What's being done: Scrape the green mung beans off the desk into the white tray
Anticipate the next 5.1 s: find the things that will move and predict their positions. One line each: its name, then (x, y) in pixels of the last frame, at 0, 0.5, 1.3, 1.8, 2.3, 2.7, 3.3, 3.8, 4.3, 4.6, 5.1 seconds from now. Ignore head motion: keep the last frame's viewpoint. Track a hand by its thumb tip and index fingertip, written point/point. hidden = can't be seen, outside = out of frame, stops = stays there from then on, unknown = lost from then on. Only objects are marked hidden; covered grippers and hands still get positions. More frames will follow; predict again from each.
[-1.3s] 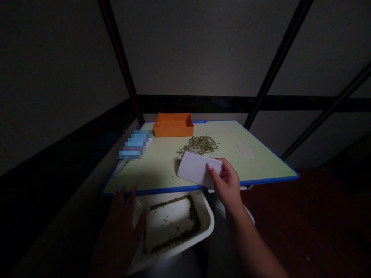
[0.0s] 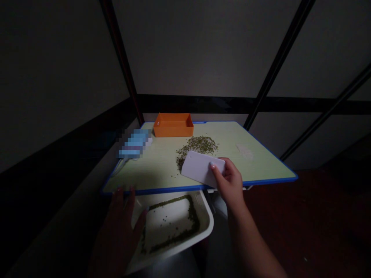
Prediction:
white plastic scraper: (203, 169) (202, 170) (197, 169) (202, 166) (199, 166) (196, 166) (198, 168) (198, 167) (199, 166) (202, 164) (194, 164)
right hand: (212, 164)/(213, 165) (210, 165)/(211, 165) (206, 166)/(207, 165) (211, 163)/(212, 163) (207, 164)/(208, 163) (204, 164)/(204, 162) (206, 167)/(206, 166) (205, 166)/(206, 165) (208, 162)/(208, 163) (210, 161)/(211, 162) (201, 163)/(202, 162)

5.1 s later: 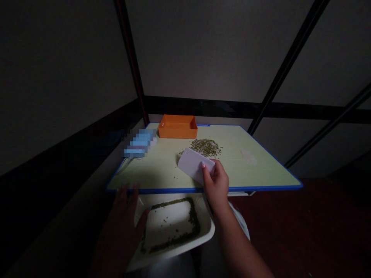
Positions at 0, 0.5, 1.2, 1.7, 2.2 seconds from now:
white plastic scraper: (197, 166) (188, 165) (184, 176) (191, 168) (180, 176)
right hand: (203, 165)/(204, 165) (197, 163)/(197, 163) (193, 171)/(193, 172) (198, 165)/(199, 166) (189, 170)/(189, 168)

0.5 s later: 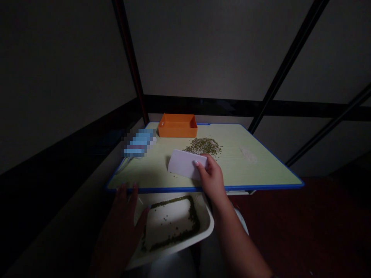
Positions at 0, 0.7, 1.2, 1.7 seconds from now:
white plastic scraper: (188, 164) (184, 175) (191, 167) (180, 175)
right hand: (197, 162)/(197, 162) (193, 170)/(194, 171) (198, 164)/(199, 165) (189, 170)/(189, 167)

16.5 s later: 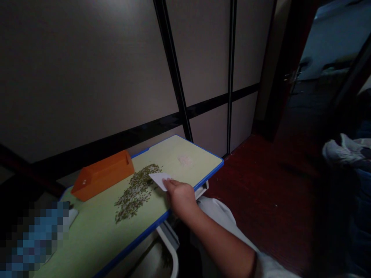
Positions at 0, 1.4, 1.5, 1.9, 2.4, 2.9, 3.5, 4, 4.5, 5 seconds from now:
white plastic scraper: (163, 181) (175, 179) (179, 178) (153, 203) (133, 197) (132, 203) (128, 211) (142, 204) (149, 203) (152, 200)
pile of green mung beans: (137, 191) (137, 191) (137, 191) (137, 191) (137, 191) (140, 183) (143, 183) (139, 188) (139, 191) (140, 192)
right hand: (168, 190)/(162, 180) (182, 170)/(182, 169) (184, 171)/(185, 162) (163, 186)/(163, 179) (143, 189)/(140, 184) (141, 192)/(137, 187) (138, 199)/(132, 194) (150, 193)/(144, 185) (156, 191)/(152, 186) (158, 189)/(154, 183)

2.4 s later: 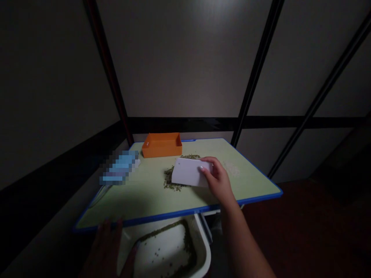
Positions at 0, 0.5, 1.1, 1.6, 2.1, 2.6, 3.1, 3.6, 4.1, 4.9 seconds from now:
white plastic scraper: (192, 172) (185, 176) (182, 181) (195, 182) (199, 184) (202, 183) (201, 184) (202, 182) (195, 188) (210, 177)
pile of green mung beans: (179, 168) (184, 163) (187, 165) (184, 167) (183, 169) (183, 170) (183, 169) (183, 170) (184, 168) (182, 171)
right hand: (202, 170)/(200, 164) (194, 171)/(192, 165) (191, 176)/(188, 169) (204, 176)/(201, 167) (209, 177)/(206, 171) (210, 177)/(208, 170) (209, 178)/(207, 171) (211, 177)/(209, 171) (204, 181)/(202, 173) (219, 174)/(218, 166)

